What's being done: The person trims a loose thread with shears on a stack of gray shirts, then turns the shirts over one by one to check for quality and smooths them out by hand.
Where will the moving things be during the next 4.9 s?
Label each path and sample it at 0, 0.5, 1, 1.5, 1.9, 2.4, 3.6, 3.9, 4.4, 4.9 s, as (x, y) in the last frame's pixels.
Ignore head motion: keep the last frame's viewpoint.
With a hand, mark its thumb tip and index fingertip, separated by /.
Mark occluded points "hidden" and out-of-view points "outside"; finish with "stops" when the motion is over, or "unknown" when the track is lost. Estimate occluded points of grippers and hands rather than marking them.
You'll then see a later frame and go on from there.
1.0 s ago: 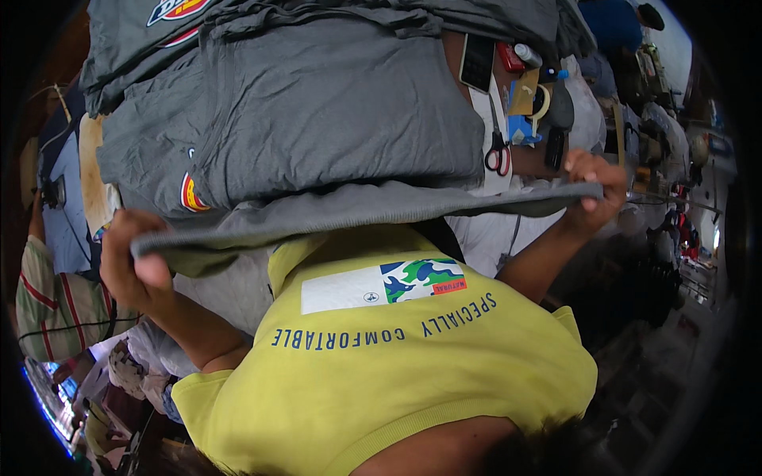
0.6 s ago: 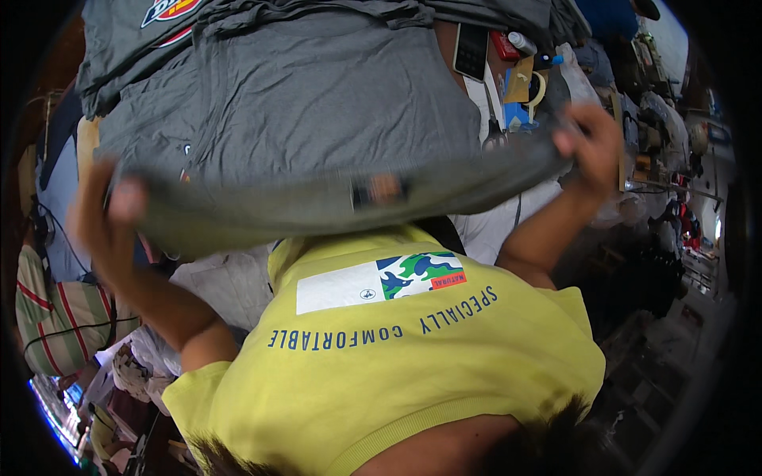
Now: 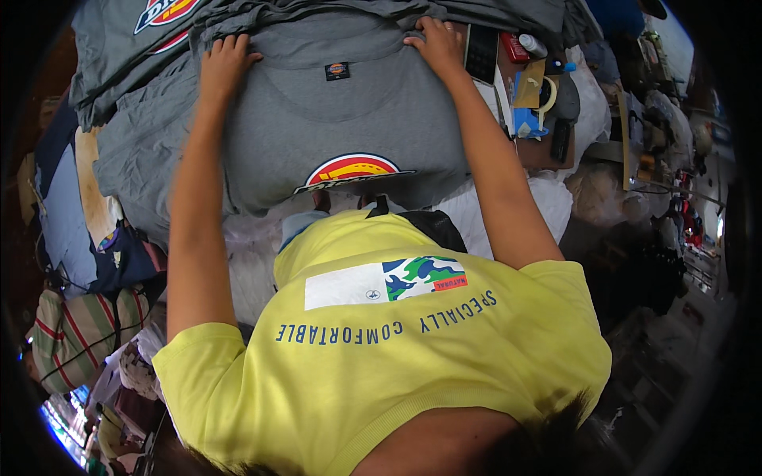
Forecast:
left hand: (260, 51)/(250, 41) (312, 144)/(306, 116) (268, 77)/(255, 54) (280, 65)/(273, 43) (432, 154)/(441, 121) (384, 106)/(390, 86) (232, 50)/(215, 48) (222, 84)/(219, 88) (216, 70)/(233, 72) (205, 63)/(233, 64)
right hand: (405, 42)/(419, 30) (389, 135)/(391, 101) (406, 68)/(408, 44) (414, 40)/(414, 28) (402, 38)/(409, 30) (403, 38)/(411, 27) (429, 27)/(435, 23) (446, 52)/(448, 54) (447, 34)/(434, 49) (456, 29)/(424, 48)

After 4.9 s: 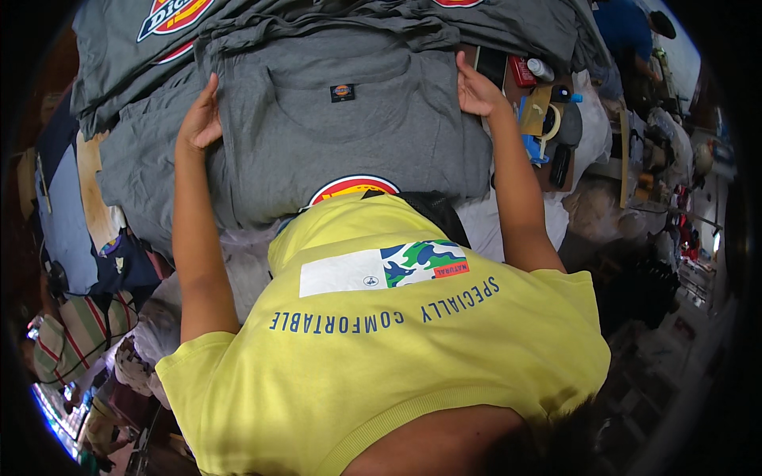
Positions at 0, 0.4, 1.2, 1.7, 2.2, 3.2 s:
gray Dickies logo T-shirt: (350, 150) (350, 151) (360, 176) (366, 193) (353, 158) (366, 167)
left hand: (211, 78)/(239, 79) (193, 71)/(229, 79) (371, 219)/(385, 180) (386, 237)/(387, 201) (164, 58)/(215, 58) (407, 15)/(415, 5)
right hand: (466, 53)/(433, 71) (472, 38)/(432, 56) (389, 207)/(357, 166) (395, 227)/(367, 167) (502, 38)/(460, 38) (428, 205)/(440, 209)

